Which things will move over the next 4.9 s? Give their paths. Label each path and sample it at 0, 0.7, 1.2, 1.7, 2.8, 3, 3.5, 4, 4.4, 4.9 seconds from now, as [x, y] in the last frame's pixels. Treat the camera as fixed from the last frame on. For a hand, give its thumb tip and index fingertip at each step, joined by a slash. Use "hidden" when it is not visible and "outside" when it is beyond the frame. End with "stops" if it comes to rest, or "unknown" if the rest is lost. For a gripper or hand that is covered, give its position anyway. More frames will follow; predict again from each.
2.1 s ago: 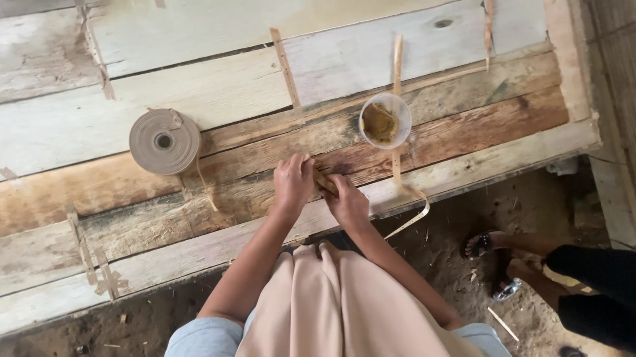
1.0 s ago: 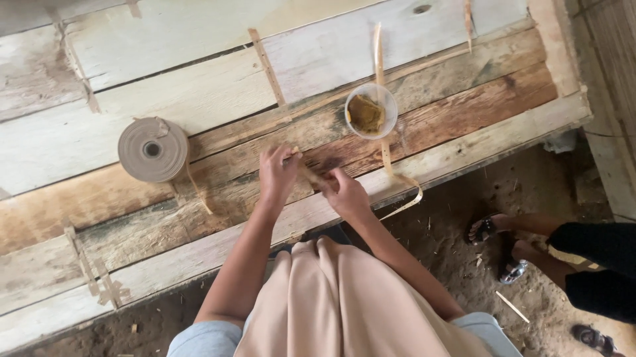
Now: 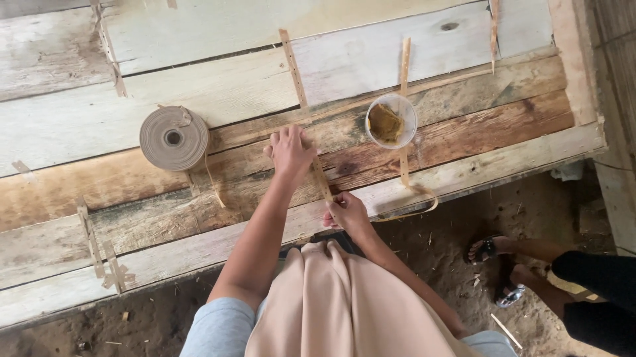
long strip of brown paper tape: [323, 182] [326, 191] [325, 197] [331, 203] [337, 209] [335, 210] [417, 213] [427, 211] [426, 205] [422, 197]
left hand: [317, 153]/[302, 138] [322, 172]/[316, 152] [324, 179]/[314, 156] [331, 190]/[317, 156] [337, 210]/[323, 165] [333, 211]/[323, 167] [340, 211]/[309, 160] [338, 213]/[319, 163] [341, 209]/[312, 158] [343, 203]/[313, 151]
right hand: [329, 204]/[331, 205] [331, 206]/[330, 210] [328, 209]/[329, 217] [328, 210]/[330, 219] [336, 216]/[337, 221] [337, 212]/[339, 217] [321, 168]/[341, 141] [313, 155]/[341, 135] [316, 156]/[338, 129] [333, 195]/[353, 172]

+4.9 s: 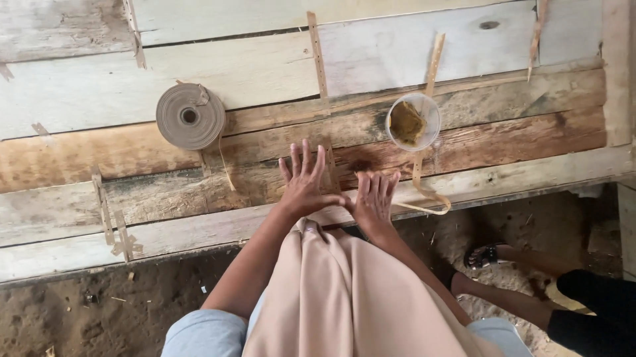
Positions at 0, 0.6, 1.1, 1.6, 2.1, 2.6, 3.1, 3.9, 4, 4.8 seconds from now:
roll of brown paper tape: [190, 116] [190, 116] [190, 116] [190, 116] [183, 109] [232, 125] [272, 148] [272, 148] [274, 148] [468, 166]
long strip of brown paper tape: [427, 209] [418, 215] [407, 202] [416, 202] [398, 223] [354, 236] [321, 184] [279, 181] [278, 177] [461, 253]
left hand: [346, 205]/[321, 148] [350, 124]/[348, 97] [356, 141]/[348, 114] [365, 168]/[366, 143] [230, 138]/[193, 108] [256, 158]/[232, 120] [193, 112]/[169, 92] [257, 130]/[243, 98] [275, 149]/[262, 114] [476, 168]/[473, 122]
right hand: [336, 195]/[360, 174] [350, 202]/[360, 194] [373, 165]/[372, 157] [379, 169]/[378, 164] [295, 178]/[292, 169] [259, 154]/[273, 146] [305, 152]/[323, 145] [303, 162]/[312, 137] [309, 157]/[317, 133] [489, 248]/[478, 245]

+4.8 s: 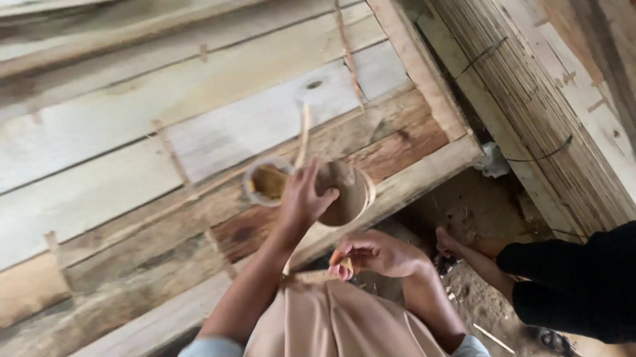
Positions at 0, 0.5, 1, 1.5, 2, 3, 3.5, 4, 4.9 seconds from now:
roll of brown paper tape: [341, 193] [392, 165] [345, 213] stops
long strip of brown paper tape: [323, 275] [417, 188] [378, 137] [370, 133] [342, 142] [240, 193] [260, 254] [257, 220] [352, 152]
thin reddish wood veneer sliver: [347, 52] [347, 52] [347, 52] [381, 62] hidden hidden hidden hidden hidden
left hand: [334, 195]/[317, 160] [399, 145]/[388, 154] [372, 155]/[368, 154] [373, 154]/[369, 156] [324, 183]/[332, 186] [244, 243]/[257, 247] [255, 295]/[273, 300] [276, 255]/[276, 234] [339, 134]/[342, 124]
right hand: [346, 260]/[333, 262] [433, 165]/[427, 153] [387, 92]/[390, 89] [382, 92]/[379, 92] [369, 80]/[370, 71] [267, 245]/[240, 235] [265, 237]/[237, 229] [274, 188]/[267, 184] [386, 159]/[379, 146]

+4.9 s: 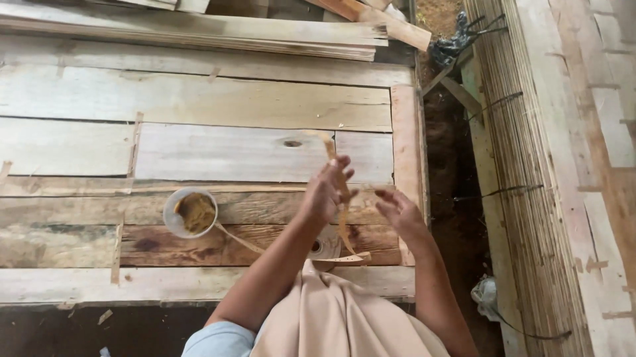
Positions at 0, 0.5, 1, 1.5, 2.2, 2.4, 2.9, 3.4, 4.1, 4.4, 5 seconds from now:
long strip of brown paper tape: [341, 183] [353, 164] [345, 168] [344, 169] [345, 176] [344, 179] [343, 185] [344, 190] stops
left hand: [334, 159]/[345, 154] [350, 138]/[352, 138] [344, 134]/[341, 133] [345, 137]/[335, 130] [344, 149]/[346, 137] [345, 151]/[346, 138] [346, 166]/[346, 143] [349, 177]/[346, 153] [355, 188]/[350, 164] [353, 197]/[352, 164] [345, 195]/[349, 166]
right hand: [368, 205]/[373, 193] [356, 190]/[355, 192] [346, 188]/[343, 195] [345, 188]/[344, 196] [345, 193]/[342, 201] [343, 197]/[342, 206] [343, 199]/[343, 208] [342, 199]/[342, 208] [344, 198]/[343, 207] [344, 200]/[344, 210] [350, 189]/[348, 195]

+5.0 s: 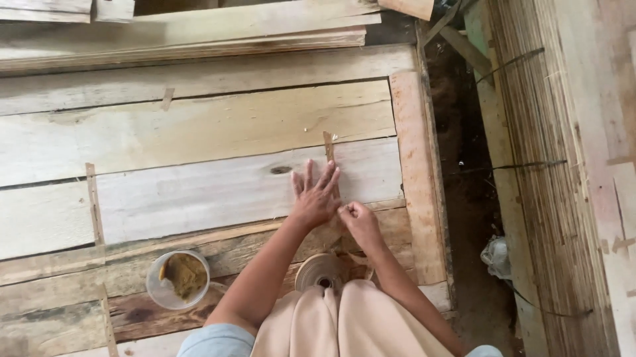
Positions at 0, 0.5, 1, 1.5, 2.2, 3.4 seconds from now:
long strip of brown paper tape: [339, 208] [339, 204] [343, 208] [347, 215] [353, 217] [400, 229]
left hand: [337, 208]/[337, 171] [335, 149]/[332, 128] [327, 146]/[327, 129] [343, 193]/[341, 179] [367, 123]/[359, 98] [383, 256]/[387, 242]
right hand: [340, 213]/[340, 217] [334, 212]/[339, 212] [334, 212]/[340, 212] [339, 222]/[342, 216] [350, 220]/[352, 213] [426, 215]/[431, 209]

